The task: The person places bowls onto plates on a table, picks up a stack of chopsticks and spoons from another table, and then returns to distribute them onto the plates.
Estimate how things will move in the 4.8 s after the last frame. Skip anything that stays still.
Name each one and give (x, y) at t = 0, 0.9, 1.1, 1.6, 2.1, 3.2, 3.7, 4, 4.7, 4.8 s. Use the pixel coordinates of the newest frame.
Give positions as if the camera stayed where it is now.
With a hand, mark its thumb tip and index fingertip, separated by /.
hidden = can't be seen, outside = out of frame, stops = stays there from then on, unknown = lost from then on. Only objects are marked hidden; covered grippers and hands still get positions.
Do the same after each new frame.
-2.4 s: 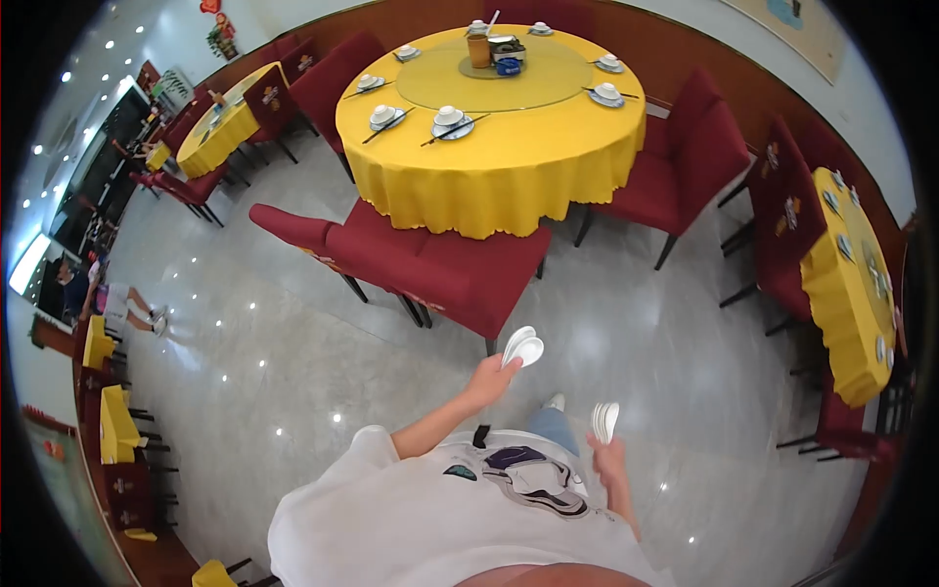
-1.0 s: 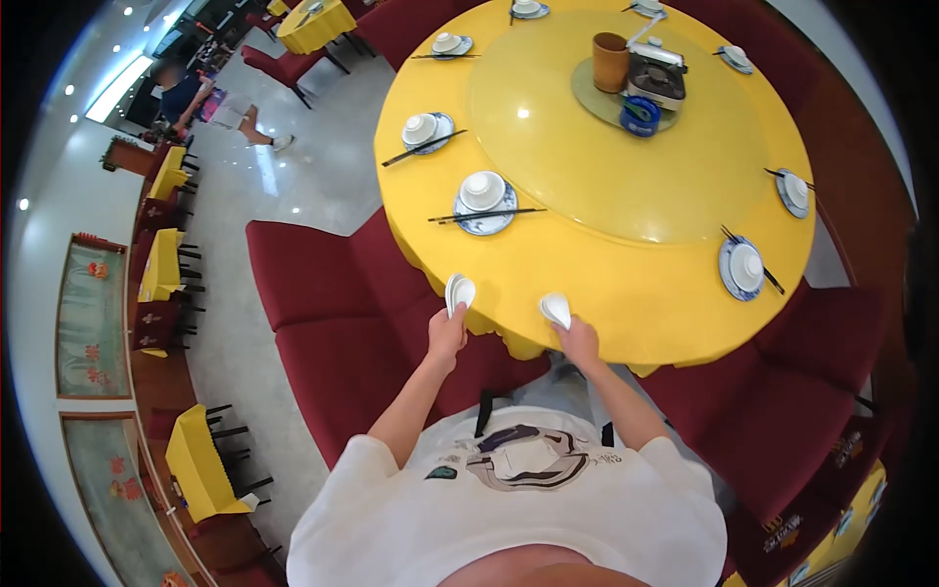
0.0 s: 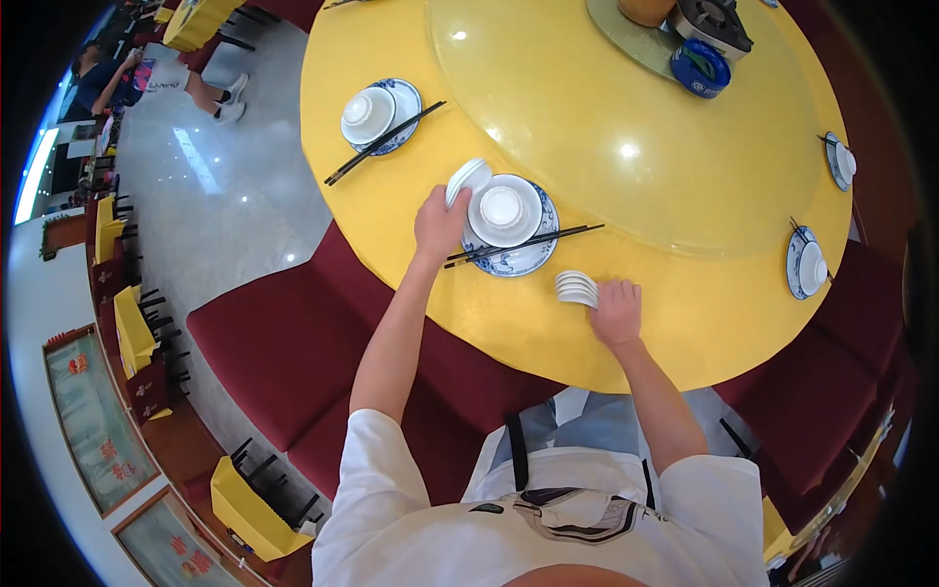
stack of white ceramic spoons: (577, 289) (576, 289) (575, 290) (577, 289) (578, 289) (577, 292) (577, 290) (577, 288) (631, 466) (654, 491)
white ceramic spoon: (471, 179) (471, 186) (471, 187) (463, 210) (463, 210) (463, 210) (463, 210) (463, 210) hidden hidden
white ceramic spoon: hidden hidden hidden (383, 179) (312, 149) (346, 95) (339, 116) hidden hidden hidden
white ceramic spoon: (464, 179) (466, 185) (465, 186) (376, 180) (307, 151) (337, 100) (335, 114) (290, 112) (527, 518) (568, 515)
left hand: (465, 190)/(453, 203) (463, 192)/(456, 209) (467, 198)/(450, 212) (376, 196)/(380, 209) (310, 162)/(318, 168) (338, 110)/(339, 110) (338, 122)/(342, 120) (295, 123)/(296, 129) (530, 520)/(536, 518) (565, 522)/(571, 518)

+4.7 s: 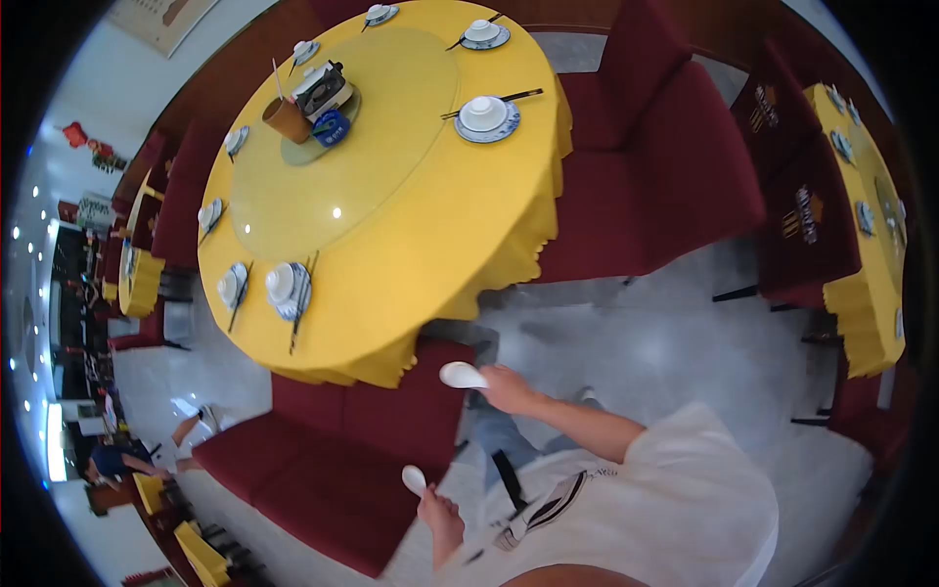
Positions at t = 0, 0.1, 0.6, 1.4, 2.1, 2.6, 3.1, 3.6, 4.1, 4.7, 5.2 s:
stack of white ceramic spoons: (464, 376) (552, 391) (698, 402) (727, 339) (806, 263) (807, 158) (766, 39) outside outside outside outside
white ceramic spoon: (415, 481) (449, 460) (491, 203) (476, 143) hidden hidden hidden hidden hidden hidden hidden
left hand: (419, 483)/(432, 482) (449, 468)/(466, 466) (504, 212)/(515, 218) (493, 137)/(502, 149) (661, 110)/(643, 117) (757, 141)/(726, 106) (739, 28)/(729, 23) outside outside outside outside
right hand: (480, 385)/(484, 378) (560, 405)/(566, 399) (690, 416)/(689, 420) (719, 345)/(718, 356) (806, 274)/(801, 280) (816, 170)/(810, 174) (772, 45)/(769, 52) outside outside outside outside

